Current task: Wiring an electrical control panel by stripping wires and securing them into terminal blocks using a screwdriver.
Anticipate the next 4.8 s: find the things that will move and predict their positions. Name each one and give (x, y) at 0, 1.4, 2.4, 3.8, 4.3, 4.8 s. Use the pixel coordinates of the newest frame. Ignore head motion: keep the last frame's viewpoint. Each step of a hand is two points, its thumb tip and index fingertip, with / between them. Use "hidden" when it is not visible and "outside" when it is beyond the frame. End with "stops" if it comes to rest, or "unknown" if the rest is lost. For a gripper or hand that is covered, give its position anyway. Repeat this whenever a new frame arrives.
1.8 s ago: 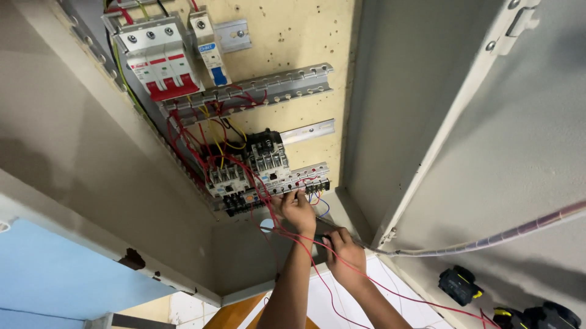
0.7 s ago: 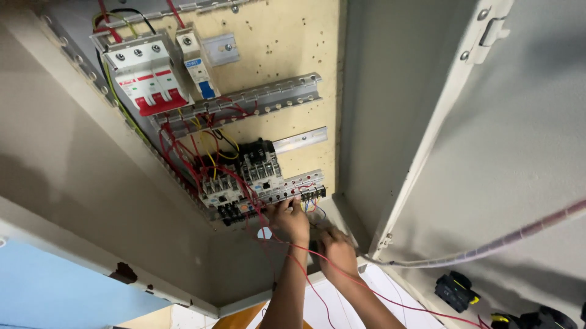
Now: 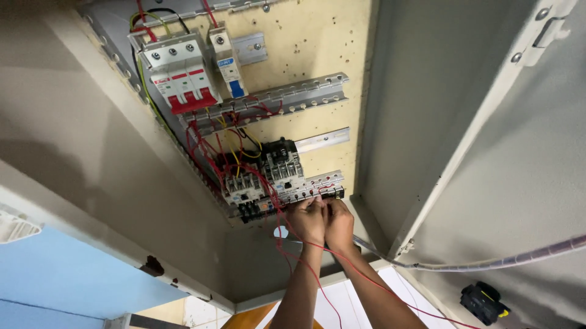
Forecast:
right hand: (324, 204)/(323, 203) (326, 200)/(326, 197) (336, 233)/(337, 227) stops

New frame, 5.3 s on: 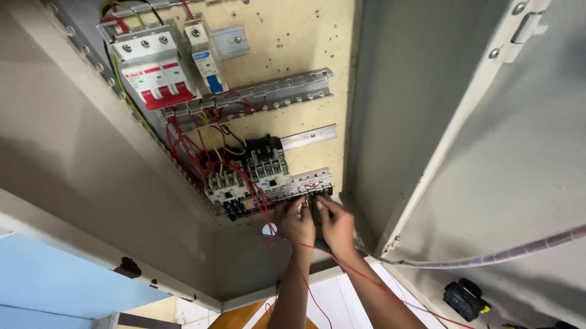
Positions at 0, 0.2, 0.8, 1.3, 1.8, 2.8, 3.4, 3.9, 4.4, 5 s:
green-handled screwdriver: (321, 244) (321, 244) (321, 244) (321, 244) (321, 244) (321, 242) (338, 260) stops
left hand: (303, 204)/(303, 200) (301, 212)/(302, 205) (304, 205)/(303, 193) (304, 204)/(304, 194) (305, 200)/(306, 193) (305, 201)/(300, 195) (330, 245)/(331, 246) (330, 243)/(332, 246) (330, 243)/(331, 244) (334, 242)/(332, 240)
right hand: (318, 204)/(316, 199) (309, 198)/(311, 193) (311, 187)/(316, 192) (311, 185)/(315, 185) (312, 188)/(317, 188) (323, 261)/(334, 245) (341, 278)/(349, 266) (338, 272)/(346, 262) (338, 272)/(345, 262) (336, 277)/(347, 258)

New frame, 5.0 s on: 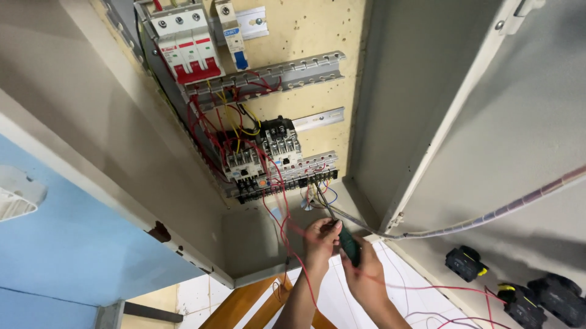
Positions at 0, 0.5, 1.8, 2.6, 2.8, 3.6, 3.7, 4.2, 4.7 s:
right hand: (344, 253)/(353, 236) (350, 244)/(345, 248) (341, 252)/(348, 240) (358, 241)/(353, 250) (346, 250)/(354, 241) (336, 254)/(343, 246) (340, 251)/(340, 249) (338, 252)/(346, 246) (335, 252)/(346, 246)

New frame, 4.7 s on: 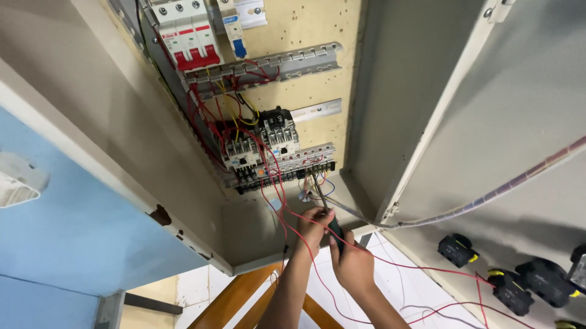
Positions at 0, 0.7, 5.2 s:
red wire with black taped splice: (285, 249) (285, 249) (315, 299)
left hand: (334, 210)/(332, 214) (333, 212)/(328, 216) outside
right hand: (332, 240)/(343, 234) (330, 241)/(338, 241) outside

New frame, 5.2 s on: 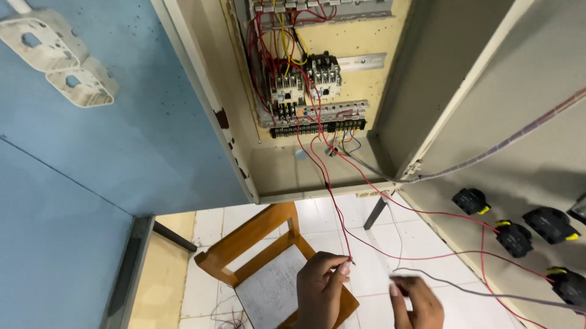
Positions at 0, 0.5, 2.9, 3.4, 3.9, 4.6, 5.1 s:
yellow-handled pliers: hidden hidden hidden hidden (403, 284) (394, 236) (394, 233)
red wire with black taped splice: (337, 210) (342, 212) (322, 201) (339, 189) (343, 185) (346, 178) (346, 180)
left hand: (345, 265)/(350, 261) (362, 260)/(368, 259) (324, 240)/(324, 241) (349, 229)/(349, 235) (367, 227)/(368, 223) (380, 223)/(376, 228) (379, 225)/(373, 228)
right hand: (393, 285)/(388, 281) (372, 266)/(374, 264) unknown

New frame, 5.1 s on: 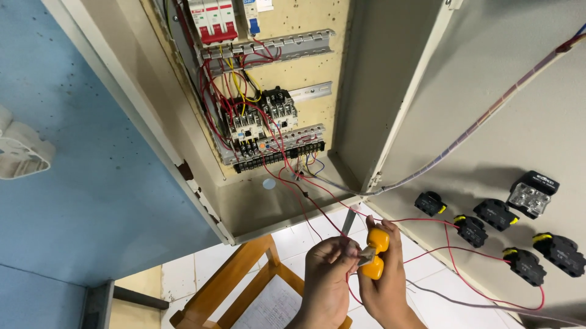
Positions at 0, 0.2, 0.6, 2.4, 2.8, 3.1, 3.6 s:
yellow-handled pliers: (374, 253) (374, 254) (373, 256) (352, 276) (260, 212) (260, 201) (260, 201)
red wire with black taped splice: (320, 210) (321, 211) (320, 213) (287, 210) (283, 208) (289, 210) (309, 212)
left hand: (358, 248)/(354, 252) (359, 249)/(353, 254) (357, 249)/(358, 254) (288, 246)/(291, 249) (278, 250)/(284, 250) (292, 248)/(301, 247) (328, 246)/(331, 253)
right hand: (362, 256)/(383, 223) (361, 257)/(377, 229) (365, 256)/(375, 237) (342, 282)/(346, 261) (276, 218)/(273, 220) (286, 234)/(283, 240) (333, 262)/(332, 262)

